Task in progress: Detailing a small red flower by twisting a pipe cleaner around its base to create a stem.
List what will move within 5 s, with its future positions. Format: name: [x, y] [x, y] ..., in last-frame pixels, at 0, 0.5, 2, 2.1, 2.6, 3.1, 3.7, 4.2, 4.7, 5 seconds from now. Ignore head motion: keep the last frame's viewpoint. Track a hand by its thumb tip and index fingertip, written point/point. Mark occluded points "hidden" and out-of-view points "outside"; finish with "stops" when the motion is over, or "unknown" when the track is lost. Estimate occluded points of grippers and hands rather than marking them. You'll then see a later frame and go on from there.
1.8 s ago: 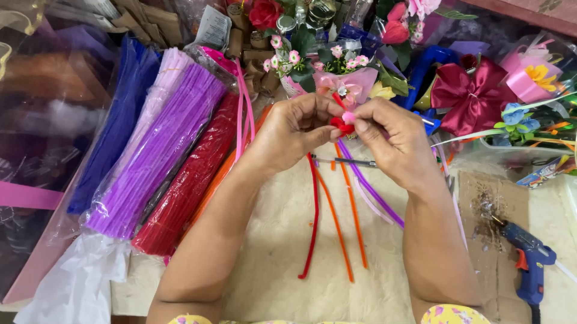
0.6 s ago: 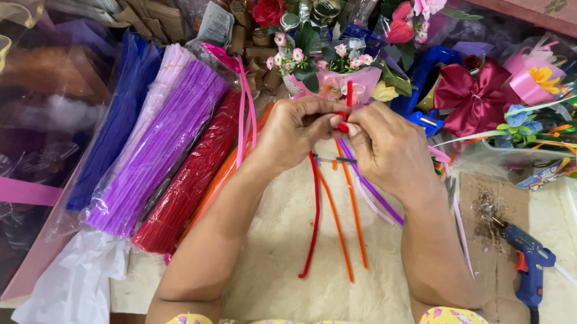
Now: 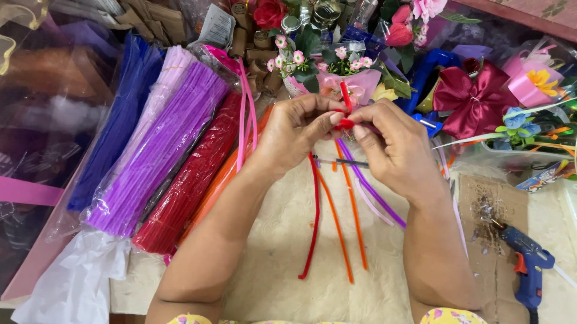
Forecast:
small red pipe-cleaner flower with pink center and stem: [344, 122] [343, 128] [353, 112] [351, 111] [352, 118] [350, 111] [360, 113] stops
left hand: [341, 115]/[346, 106] [340, 120]/[348, 115] [351, 111]/[354, 97] [352, 111]/[354, 99] [348, 117]/[356, 107] [342, 108]/[345, 98] [347, 119]/[354, 113] [346, 116]/[346, 113] [346, 114]/[350, 115] [350, 114]/[354, 99]
right hand: [355, 124]/[350, 122] [353, 121]/[349, 124] [361, 111]/[358, 118] [361, 113]/[362, 119] [363, 113]/[365, 118] [353, 118]/[361, 112] [361, 121]/[360, 121] [358, 122]/[356, 125] [356, 119]/[354, 124] [366, 118]/[360, 122]

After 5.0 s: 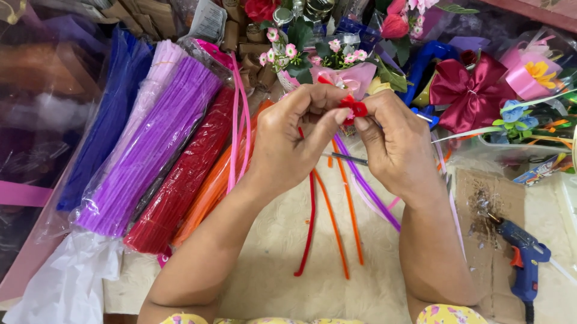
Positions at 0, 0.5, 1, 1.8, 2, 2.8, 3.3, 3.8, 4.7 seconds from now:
left hand: [344, 111]/[347, 96] [349, 112]/[348, 106] [348, 113]/[347, 107] [342, 111]/[340, 109] [341, 111]/[339, 110] [331, 99]/[343, 84] [338, 105]/[347, 94] [338, 111]/[347, 103] [334, 114]/[340, 105]

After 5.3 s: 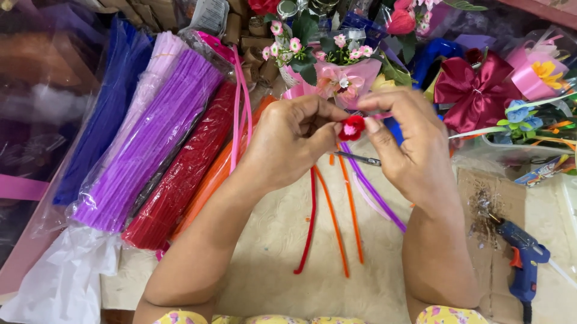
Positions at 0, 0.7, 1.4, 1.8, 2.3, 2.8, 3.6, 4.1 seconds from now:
small red pipe-cleaner flower with pink center and stem: [351, 128] [356, 112] [342, 146] [344, 152] [352, 125] [347, 113] [350, 117] [339, 123]
left hand: [342, 126]/[349, 123] [345, 110]/[354, 96] [323, 142]/[348, 125] [331, 142]/[354, 127] [337, 120]/[349, 97] [334, 107]/[346, 85] [343, 116]/[350, 98] [334, 117]/[338, 102]
right hand: [369, 116]/[361, 107] [360, 118]/[359, 122] [359, 135]/[354, 134] [359, 145]/[358, 143] [366, 122]/[363, 124] [378, 111]/[367, 93] [373, 119]/[366, 87] [344, 135]/[344, 109]

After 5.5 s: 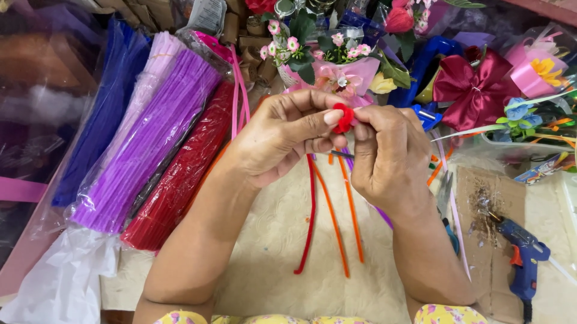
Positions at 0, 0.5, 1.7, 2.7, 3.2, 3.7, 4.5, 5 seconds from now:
small red pipe-cleaner flower with pink center and stem: [342, 118] [332, 132] [328, 126] [347, 122] [341, 130] [348, 126] [340, 118] [343, 118]
left hand: [335, 117]/[346, 109] [329, 126]/[336, 123] [323, 120]/[331, 115] [332, 116]/[347, 101] [338, 127]/[347, 120] [333, 123]/[353, 109] [333, 123]/[344, 108] [345, 132]/[344, 110]
right hand: [363, 124]/[360, 113] [347, 127]/[342, 125] [335, 146]/[344, 125] [365, 129]/[366, 128] [362, 135]/[360, 138] [361, 130]/[361, 129] [353, 121]/[352, 122] [348, 120]/[348, 123]

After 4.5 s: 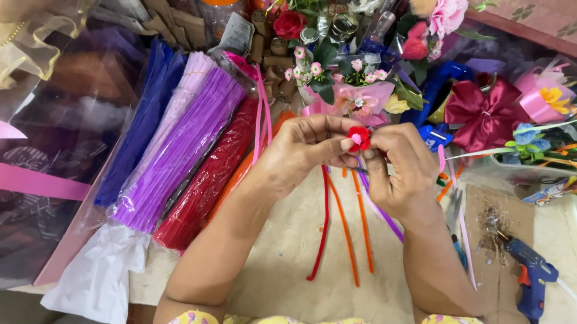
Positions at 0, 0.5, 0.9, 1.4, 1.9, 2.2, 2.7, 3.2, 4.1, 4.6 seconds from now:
small red pipe-cleaner flower with pink center and stem: [358, 139] [360, 138] [361, 147] [359, 167] [339, 194] [326, 184] [325, 175] [362, 137] [352, 160] [360, 163]
left hand: [351, 143]/[362, 129] [361, 151]/[361, 131] [361, 151]/[366, 134] [367, 173]/[365, 161] [337, 193]/[341, 190] [324, 184]/[329, 179] [323, 174]/[327, 167] [357, 135]/[364, 126] [351, 151]/[355, 146] [356, 159]/[361, 150]
right hand: [370, 143]/[369, 143] [366, 142]/[365, 144] [371, 144]/[369, 152] [369, 170]/[369, 176] [352, 209]/[349, 207] [342, 195]/[338, 186] [334, 176]/[329, 179] [369, 139]/[359, 147] [356, 157]/[348, 166] [361, 158]/[350, 166]

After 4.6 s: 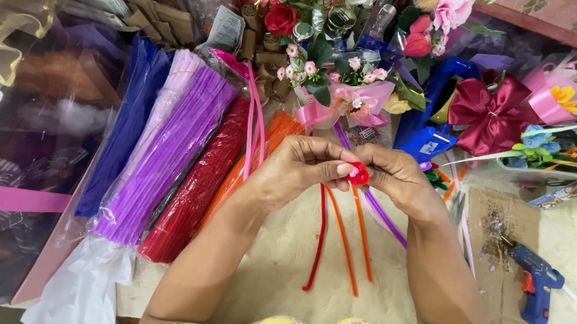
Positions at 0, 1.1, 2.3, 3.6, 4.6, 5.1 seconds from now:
small red pipe-cleaner flower with pink center and stem: [357, 173] [351, 163] [353, 142] [346, 141] [360, 170] [356, 169]
left hand: [353, 170]/[359, 159] [354, 159]/[363, 152] [362, 165]/[361, 125] [360, 150]/[358, 123] [354, 174]/[353, 178] [342, 177]/[344, 189]
right hand: [359, 168]/[347, 175] [353, 160]/[350, 171] [354, 148]/[350, 147] [346, 150]/[344, 154] [371, 167]/[370, 164] [367, 166]/[369, 168]

